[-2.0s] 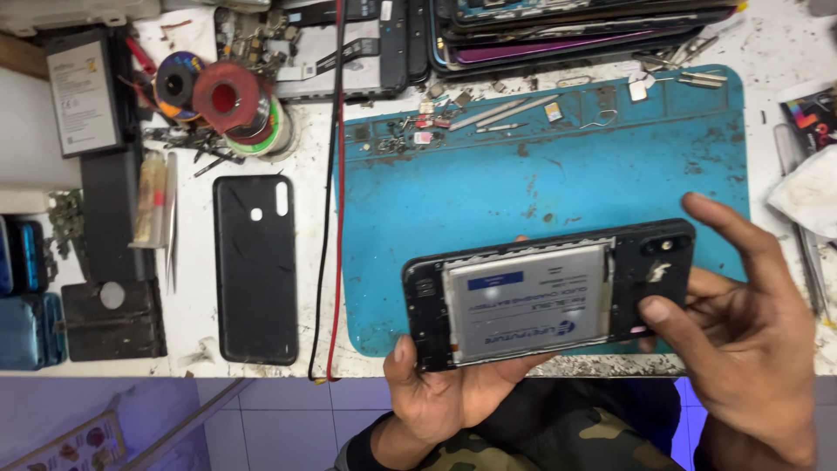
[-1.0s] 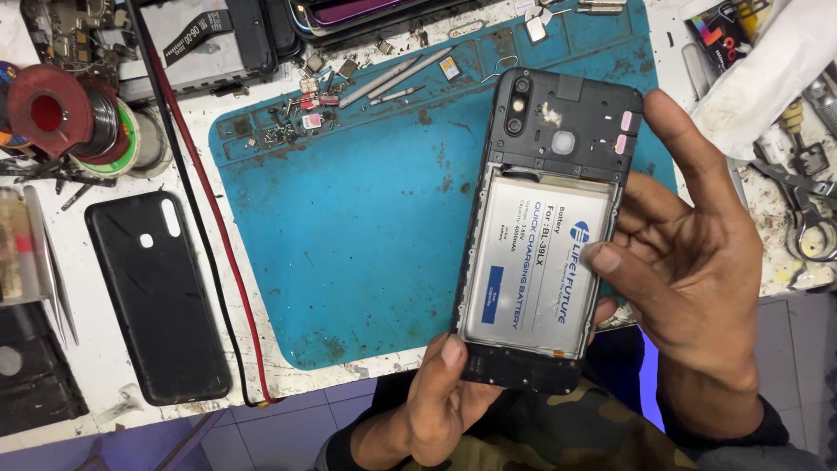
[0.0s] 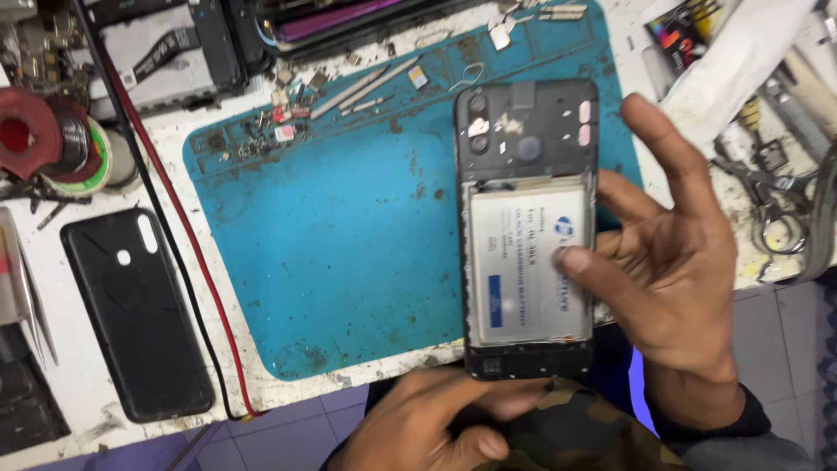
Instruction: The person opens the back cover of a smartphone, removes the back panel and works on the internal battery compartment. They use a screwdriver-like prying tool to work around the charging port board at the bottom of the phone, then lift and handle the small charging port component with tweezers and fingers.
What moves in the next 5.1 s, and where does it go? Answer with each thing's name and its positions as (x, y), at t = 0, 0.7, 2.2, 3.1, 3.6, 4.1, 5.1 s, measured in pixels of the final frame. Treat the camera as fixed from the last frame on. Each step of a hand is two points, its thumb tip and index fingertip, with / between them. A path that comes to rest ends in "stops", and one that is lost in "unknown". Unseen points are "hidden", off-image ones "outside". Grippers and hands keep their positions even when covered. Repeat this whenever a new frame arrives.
black smartphone with exposed battery: (527, 229) (432, 244) (413, 236) (430, 215) stops
cream and yellow screwdriver: hidden hidden hidden hidden (685, 283) (687, 324) (599, 347)
white cloth: (732, 68) (732, 68) outside hidden hidden hidden hidden
left hand: (497, 452)/(504, 395) (482, 366)/(470, 312) (455, 352)/(446, 314) (499, 338)/(462, 290) (500, 349)/(480, 292) (499, 344)/(476, 287) (537, 333)/(519, 272)
right hand: (562, 246)/(635, 98) (471, 268)/(497, 133) (827, 62)/outside (738, 219)/(774, 179) (664, 276)/(601, 270) (583, 332)/(599, 301) (691, 386)/(671, 400)

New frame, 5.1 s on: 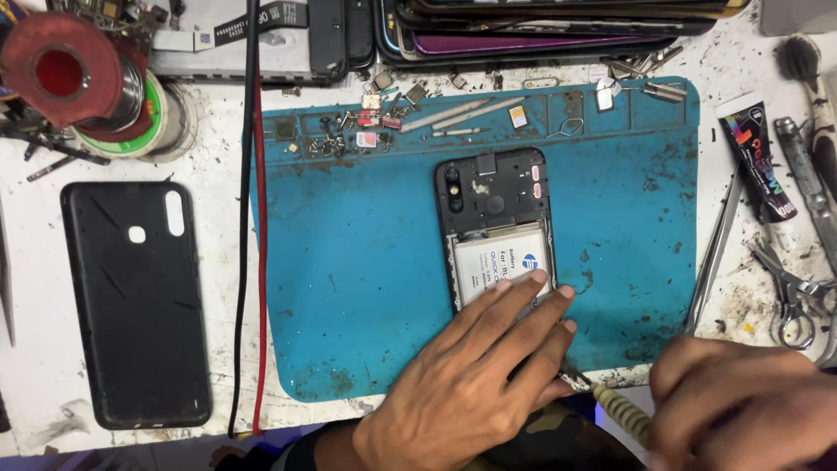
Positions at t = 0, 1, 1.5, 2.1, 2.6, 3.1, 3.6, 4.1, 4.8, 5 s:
cream and yellow screwdriver: (634, 421) (661, 447) (674, 438) (684, 419) (711, 355) (676, 284) (707, 303) (697, 356) (678, 339) (681, 340)
left hand: (563, 393)/(556, 330) (560, 402)/(571, 333) (561, 404)/(551, 340) (564, 394)/(550, 348) (563, 373)/(549, 346) (340, 230)/(330, 207) (328, 221)/(323, 170) (528, 408)/(535, 322) (517, 407)/(532, 322) (515, 408)/(533, 323)
right hand: outside outside outside/(677, 437) outside/(638, 411) (689, 361)/(645, 332) (696, 297)/(665, 274) (672, 302)/(694, 291) (619, 352)/(716, 316) (629, 332)/(792, 337) (633, 338)/(795, 351)

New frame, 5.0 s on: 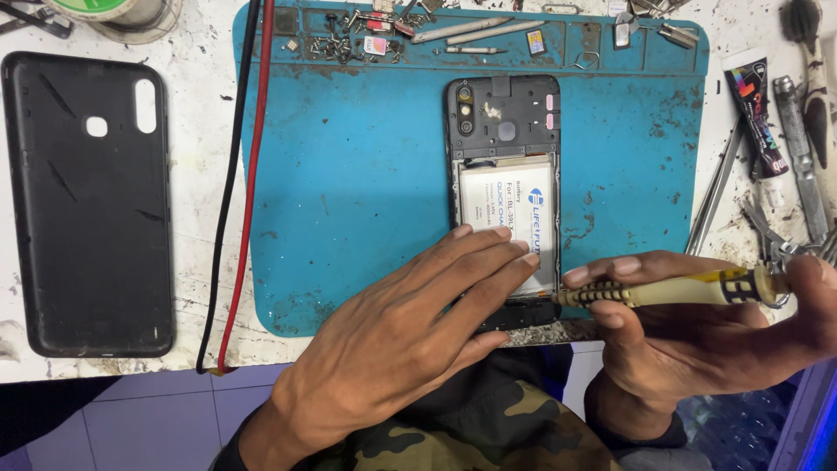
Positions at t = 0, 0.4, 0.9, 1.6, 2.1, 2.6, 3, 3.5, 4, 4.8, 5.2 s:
cream and yellow screwdriver: (667, 292) (648, 379) (589, 405) (571, 373) (594, 393) (571, 356) (592, 377) (592, 386) (666, 360) (671, 279) (681, 328)
left hand: (504, 352)/(530, 260) (501, 350)/(528, 262) (498, 342)/(540, 299) (517, 357)/(538, 317) (509, 364)/(531, 310) (490, 338)/(509, 246) (496, 347)/(509, 250) (497, 354)/(512, 246) (491, 335)/(510, 254) (309, 124)/(292, 60) (420, 289)/(408, 236)
right hand: (619, 293)/(777, 297) (589, 335)/(652, 309) (632, 445)/(578, 352) (613, 421)/(617, 394) (621, 418)/(613, 412) (628, 451)/(627, 422) outside/(662, 444) (666, 447)/(619, 377) (629, 382)/(590, 347) (690, 277)/(683, 268) (617, 295)/(615, 253)

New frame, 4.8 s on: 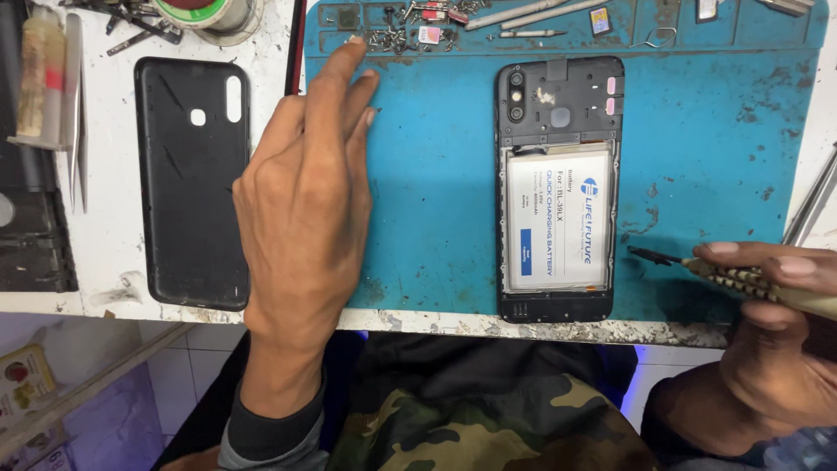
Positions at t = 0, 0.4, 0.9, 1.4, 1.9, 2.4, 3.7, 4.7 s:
cream and yellow screwdriver: (765, 287) (762, 342) (682, 340) (677, 347) (576, 389) (539, 408) (557, 385) (621, 376)
left hand: (365, 111)/(348, 50) (460, 273)/(448, 220) (519, 359)/(518, 229) (521, 358)/(519, 231) (513, 348)/(527, 223) (508, 344)/(530, 244) (519, 349)/(536, 235) (508, 346)/(533, 255)
right hand: (791, 286)/(783, 274) (685, 298)/(687, 251) (602, 361)/(599, 329) (601, 357)/(603, 318) (539, 420)/(551, 340) (563, 439)/(567, 399) (753, 420)/(643, 439) (630, 416)/(574, 350)

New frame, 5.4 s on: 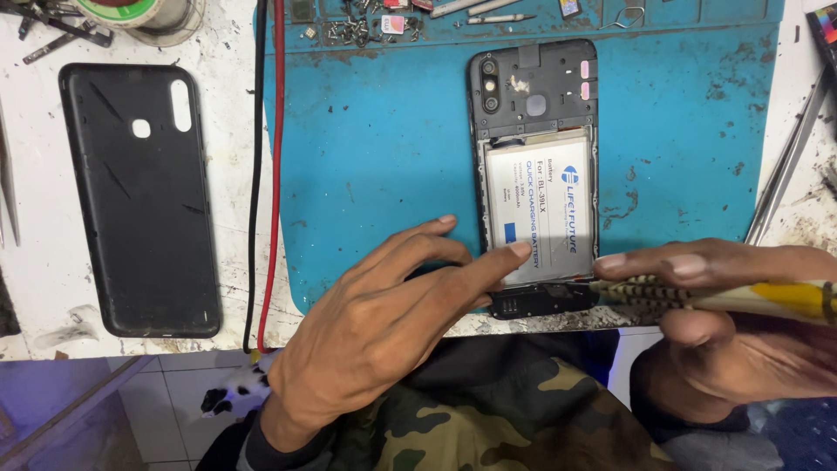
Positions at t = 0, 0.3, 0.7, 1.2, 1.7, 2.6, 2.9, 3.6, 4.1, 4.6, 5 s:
cream and yellow screwdriver: (719, 297) (735, 290) (741, 292) (738, 281) (733, 251) (721, 347) (625, 412) (675, 386) (654, 393) (667, 389) (681, 389)
left hand: (483, 312)/(518, 243) (487, 314)/(532, 276) (503, 350)/(544, 317) (407, 199)/(426, 170) (322, 106)/(306, 85) (521, 353)/(532, 287) (595, 383)/(621, 302) (602, 401)/(613, 339) (595, 386)/(601, 319) (556, 343)/(582, 265) (555, 342)/(574, 268)
right hand: (688, 308)/(689, 272) (726, 292)/(719, 262) (742, 299)/(734, 277) (780, 289)/(760, 250) (759, 280)/(732, 265) (609, 380)/(586, 313) (669, 443)/(657, 439) (695, 403)/(718, 409) (696, 439)/(724, 390) (687, 459)/(712, 407) (746, 461)/(694, 354)

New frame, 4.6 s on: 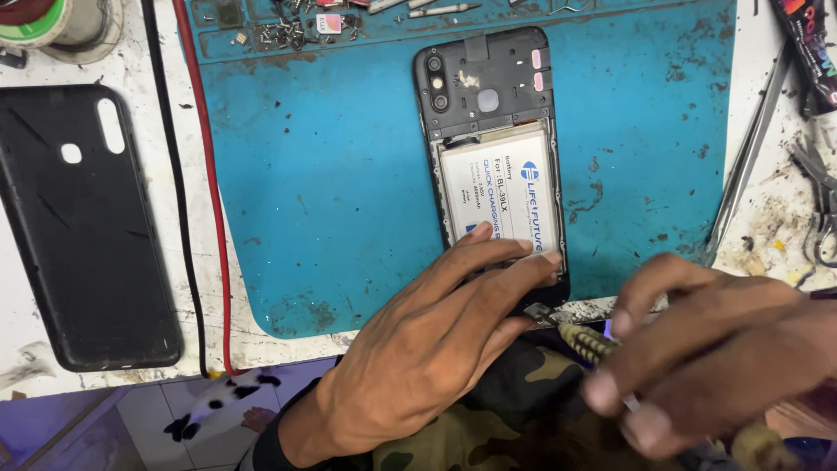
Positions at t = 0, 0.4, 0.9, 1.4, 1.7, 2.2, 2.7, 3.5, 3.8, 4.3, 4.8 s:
cream and yellow screwdriver: (641, 379) (651, 382) (723, 349) (751, 341) (676, 379) (643, 338) (683, 378) (692, 385) (699, 389) (707, 370) (749, 318)
left hand: (531, 339)/(549, 259) (529, 338)/(541, 262) (534, 331)/(528, 264) (332, 197)/(298, 148) (283, 169)/(249, 120) (282, 144)/(245, 90) (550, 334)/(555, 248) (561, 327)/(595, 242) (553, 325)/(583, 243) (553, 327)/(585, 241) (556, 289)/(563, 216)
right hand: (663, 449)/(684, 396) (717, 452)/(661, 347) (741, 358)/(701, 333) (729, 378)/(703, 323) (691, 430)/(676, 418) (673, 354)/(667, 312) (716, 403)/(693, 345) (762, 454)/(698, 366) outside/(733, 380) (817, 407)/(665, 340) (775, 346)/(772, 281)

